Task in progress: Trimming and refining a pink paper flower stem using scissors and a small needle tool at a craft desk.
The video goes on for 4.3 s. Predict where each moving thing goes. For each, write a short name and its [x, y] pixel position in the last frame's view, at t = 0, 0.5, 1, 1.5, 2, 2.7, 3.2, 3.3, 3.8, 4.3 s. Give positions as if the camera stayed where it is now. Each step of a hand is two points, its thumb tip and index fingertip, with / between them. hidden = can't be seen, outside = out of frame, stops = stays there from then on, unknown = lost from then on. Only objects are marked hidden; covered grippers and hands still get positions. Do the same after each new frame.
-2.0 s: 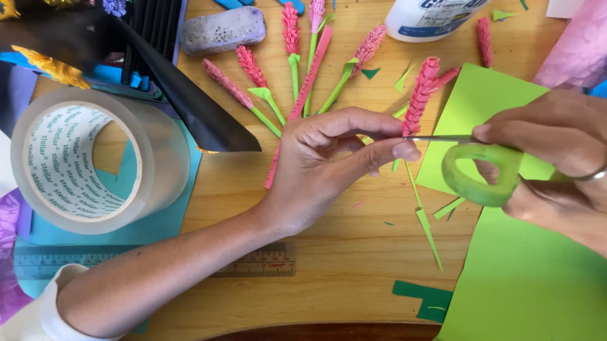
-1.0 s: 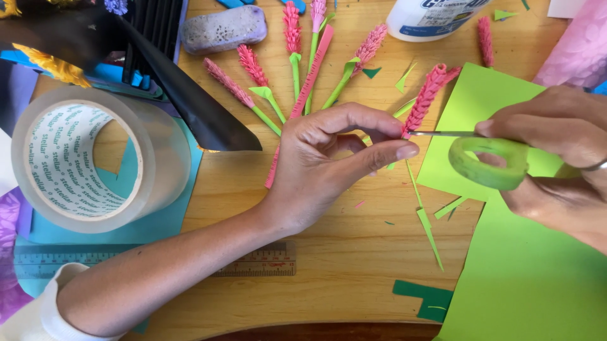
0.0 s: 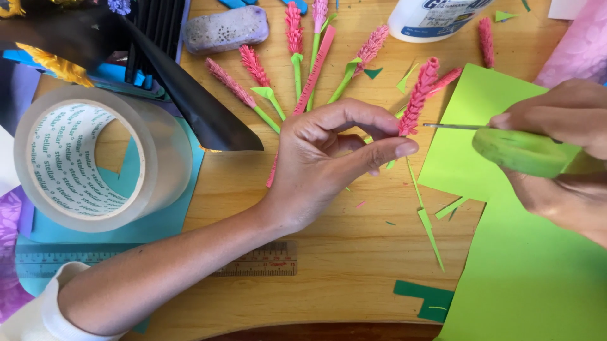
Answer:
green-handled scissors: [526, 145] [509, 147] [503, 152] [495, 159] [518, 161] [503, 155] [493, 159] [492, 160] [522, 152] [498, 158]
left hand: [408, 149]/[397, 134] [409, 153]/[397, 137] [412, 155]/[401, 139] [411, 158]/[400, 139] [409, 154]/[397, 138] [411, 162]/[395, 139] [412, 161]/[403, 136] [410, 160]/[401, 136] stops
right hand: [487, 136]/[503, 123] [479, 141]/[496, 126] [472, 147]/[492, 131] [476, 163]/[482, 133] [494, 169]/[489, 132] [477, 154]/[487, 131] [476, 165]/[479, 132] [474, 169]/[474, 133] [505, 154]/[497, 121] [477, 164]/[482, 135]

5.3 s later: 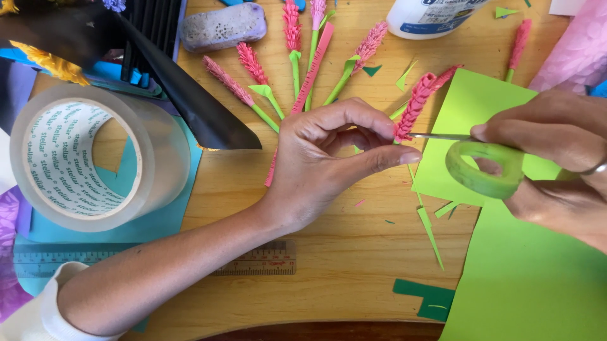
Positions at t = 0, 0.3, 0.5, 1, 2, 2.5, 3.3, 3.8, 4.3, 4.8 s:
green-handled scissors: [500, 156] [499, 156] [498, 159] [493, 165] [478, 176] [518, 159] [503, 160] [490, 165] [493, 168] [534, 176]
right hand: [474, 161]/[484, 135] [475, 157]/[483, 133] [475, 159]/[483, 136] [473, 180]/[474, 139] [474, 193]/[469, 144] [495, 162]/[490, 133] [477, 165]/[484, 140] [466, 176]/[475, 141] [469, 173]/[477, 144] [497, 191]/[495, 142]

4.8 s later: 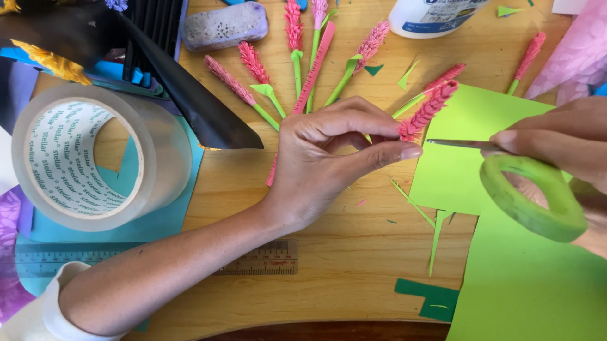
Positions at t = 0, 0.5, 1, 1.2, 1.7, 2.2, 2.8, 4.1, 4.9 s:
green-handled scissors: [536, 175] [553, 155] [535, 158] [535, 164] [524, 159] [507, 166] [545, 158] [497, 164] [526, 167]
left hand: [412, 153]/[406, 134] [413, 156]/[415, 136] [418, 163]/[434, 141] [416, 159]/[424, 148] [416, 161]/[422, 149] [415, 161]/[418, 149] [413, 157]/[414, 141] [417, 165]/[407, 151] [416, 161]/[407, 145]
right hand: [498, 189]/[497, 140] [508, 133]/[520, 115] [501, 139]/[501, 130] [504, 151]/[498, 130] [503, 160]/[502, 130] [478, 182]/[488, 140] [496, 133]/[507, 133] [474, 168]/[479, 140] [505, 212]/[499, 141]

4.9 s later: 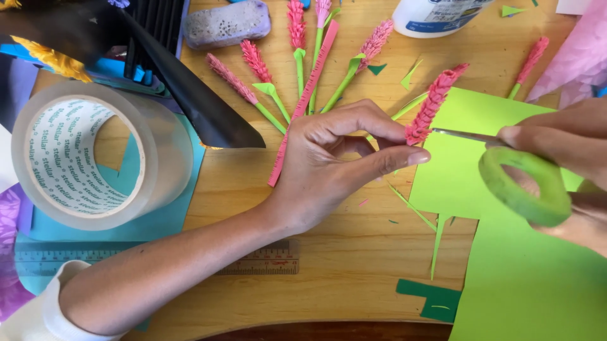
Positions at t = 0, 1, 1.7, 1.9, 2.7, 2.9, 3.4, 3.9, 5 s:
green-handled scissors: [528, 168] [516, 162] [496, 175] [489, 175] [528, 161] [516, 163] [514, 164] [499, 171] [553, 175]
left hand: [419, 162]/[410, 145] [422, 168]/[408, 154] [422, 168]/[401, 156] [423, 167]/[402, 155] [421, 167]/[403, 148] [420, 168]/[403, 149] [423, 170]/[397, 154] [423, 167]/[398, 154] [413, 152]/[415, 139]
right hand: [507, 213]/[501, 142] [481, 159]/[495, 136] [469, 168]/[481, 145] [478, 180]/[473, 148] [487, 153]/[497, 136] [477, 156]/[494, 136] [474, 160]/[490, 140] [475, 173]/[481, 145] [520, 155]/[514, 139]

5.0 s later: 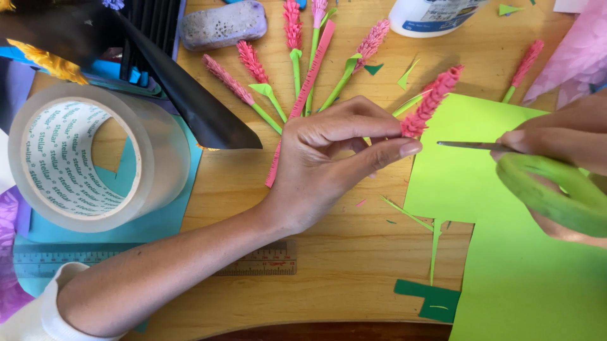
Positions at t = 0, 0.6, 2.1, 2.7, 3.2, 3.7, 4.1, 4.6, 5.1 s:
green-handled scissors: [552, 174] [540, 150] [487, 173] [542, 151] [522, 151] [508, 158] [537, 152] [527, 151] [517, 158]
left hand: [410, 152]/[411, 139] [411, 154]/[420, 138] [415, 160]/[424, 148] [414, 155]/[415, 136] [416, 159]/[412, 140] [415, 160]/[408, 144] [414, 162]/[406, 145] [417, 165]/[404, 151] [418, 167]/[404, 149]
right hand: [519, 155]/[513, 138] [500, 143]/[499, 127] [488, 180]/[492, 136] [499, 136]/[504, 129] [489, 151]/[500, 124] [477, 159]/[489, 134] [493, 144]/[496, 134] [487, 148]/[499, 128] [479, 162]/[493, 135]

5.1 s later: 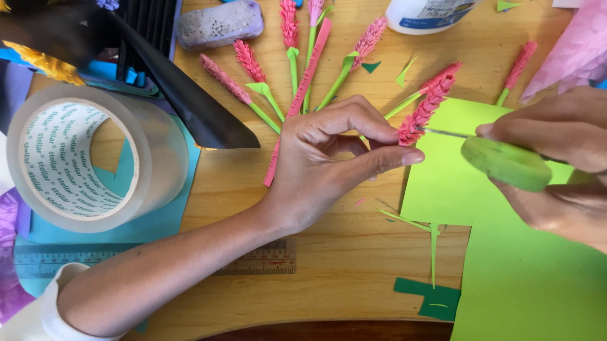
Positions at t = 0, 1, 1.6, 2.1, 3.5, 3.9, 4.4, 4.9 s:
green-handled scissors: [515, 155] [520, 152] [497, 163] [537, 152] [514, 158] [504, 163] [481, 169] [527, 145]
left hand: [415, 165]/[400, 147] [413, 165]/[392, 150] [416, 167]/[394, 155] [412, 165]/[392, 143] [417, 169]/[394, 150] [414, 170]/[396, 152] [417, 167]/[395, 149] [413, 167]/[388, 144]
right hand: [477, 160]/[491, 132] [482, 153]/[492, 126] [478, 177]/[480, 135] [493, 145]/[493, 132] [474, 159]/[489, 134] [471, 172]/[482, 139] [470, 190]/[477, 139] [477, 149]/[491, 129]

